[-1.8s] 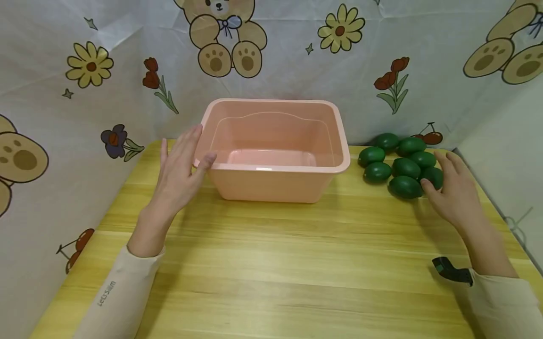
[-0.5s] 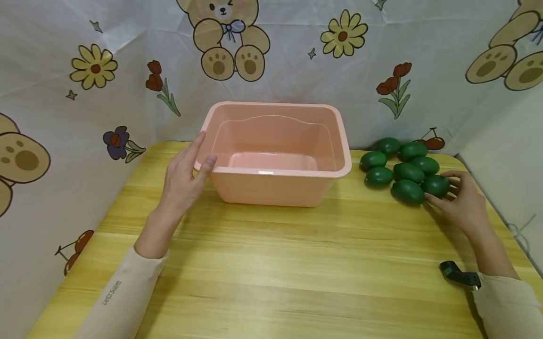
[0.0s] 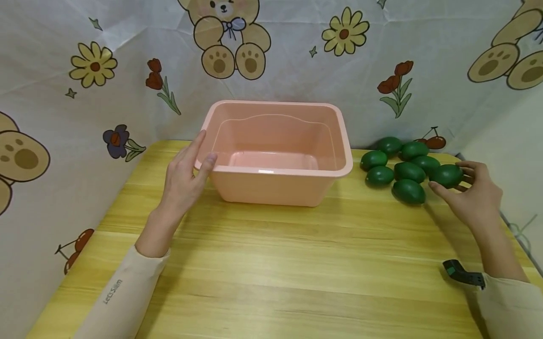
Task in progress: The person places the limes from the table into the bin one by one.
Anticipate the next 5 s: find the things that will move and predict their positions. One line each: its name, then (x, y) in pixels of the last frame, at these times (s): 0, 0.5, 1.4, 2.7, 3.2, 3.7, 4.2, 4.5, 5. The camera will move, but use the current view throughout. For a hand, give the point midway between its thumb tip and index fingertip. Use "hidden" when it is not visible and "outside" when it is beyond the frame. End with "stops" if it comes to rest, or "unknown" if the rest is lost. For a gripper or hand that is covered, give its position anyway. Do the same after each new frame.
green lime: (446, 176) (432, 161) (360, 139) hidden (242, 165) hidden hidden hidden hidden
right hand: (453, 173) (437, 157) (360, 140) (326, 165) (353, 146) (385, 164) (405, 181) (404, 185) (406, 192)

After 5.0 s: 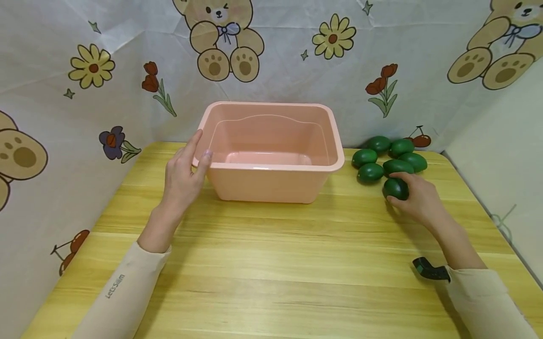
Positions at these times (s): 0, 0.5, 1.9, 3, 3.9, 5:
green lime: (395, 189) (393, 177) (319, 140) hidden hidden hidden
right hand: (395, 187) (393, 174) (317, 138) (309, 152) (383, 147) (403, 167)

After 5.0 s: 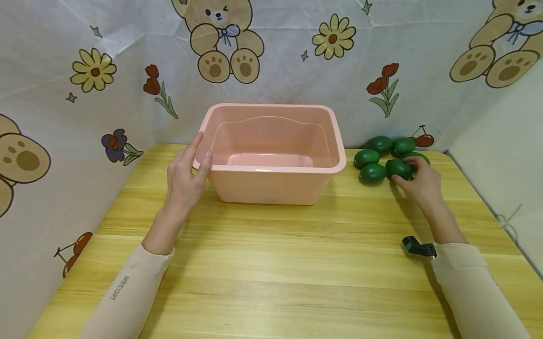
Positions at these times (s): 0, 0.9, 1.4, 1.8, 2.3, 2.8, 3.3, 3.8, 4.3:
green lime: (399, 169) (398, 170) (399, 154) (376, 138) (333, 135) (302, 147) (292, 154) (286, 157) (280, 161)
right hand: (406, 167) (404, 167) (404, 151) (382, 137) (337, 136) (303, 146) (292, 150) (283, 147) (322, 132)

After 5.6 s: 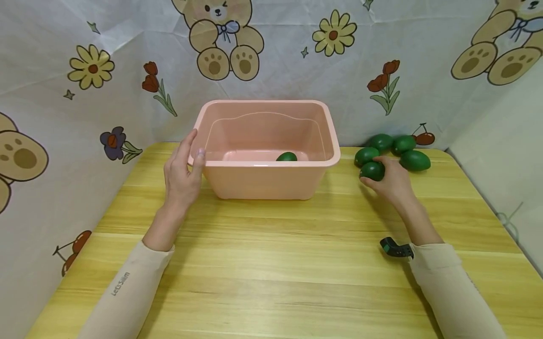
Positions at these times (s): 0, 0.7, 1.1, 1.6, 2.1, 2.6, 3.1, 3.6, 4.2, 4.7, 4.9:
green lime: (372, 170) (372, 172) (370, 163) (359, 137) (321, 133) (313, 143) (299, 158) stops
right hand: (374, 169) (373, 171) (372, 160) (362, 132) (321, 127) (310, 137) (317, 138) (351, 130) (378, 141) (370, 154) (370, 156)

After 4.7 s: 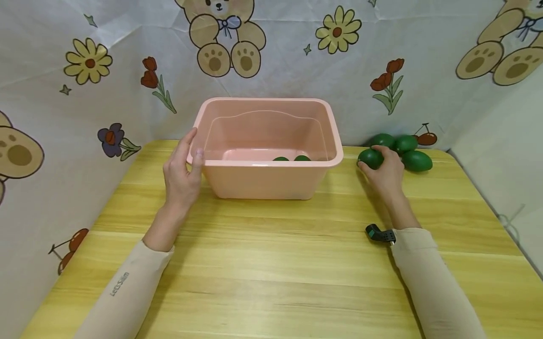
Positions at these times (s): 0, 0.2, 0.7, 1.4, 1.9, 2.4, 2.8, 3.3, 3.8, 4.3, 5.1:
green lime: (370, 159) (369, 160) (366, 161) (364, 142) (362, 127) (341, 130) (326, 139) (317, 143) hidden hidden hidden
right hand: (372, 154) (372, 156) (370, 158) (370, 138) (365, 124) (342, 131) (326, 140) (322, 146) (341, 133) (393, 124) (428, 144)

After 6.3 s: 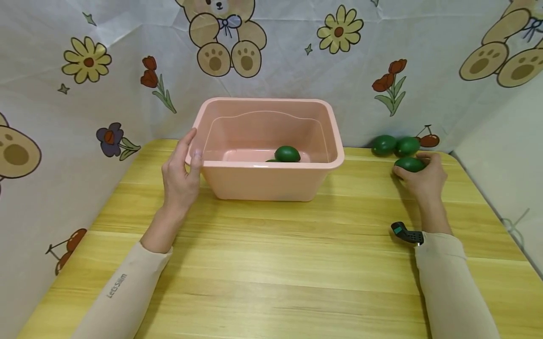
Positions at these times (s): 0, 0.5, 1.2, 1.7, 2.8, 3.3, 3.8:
green lime: (410, 166) (409, 143) (373, 130) (342, 139) hidden hidden hidden
right hand: (415, 159) (414, 136) (375, 125) (343, 136) (334, 141) (375, 133) (390, 144)

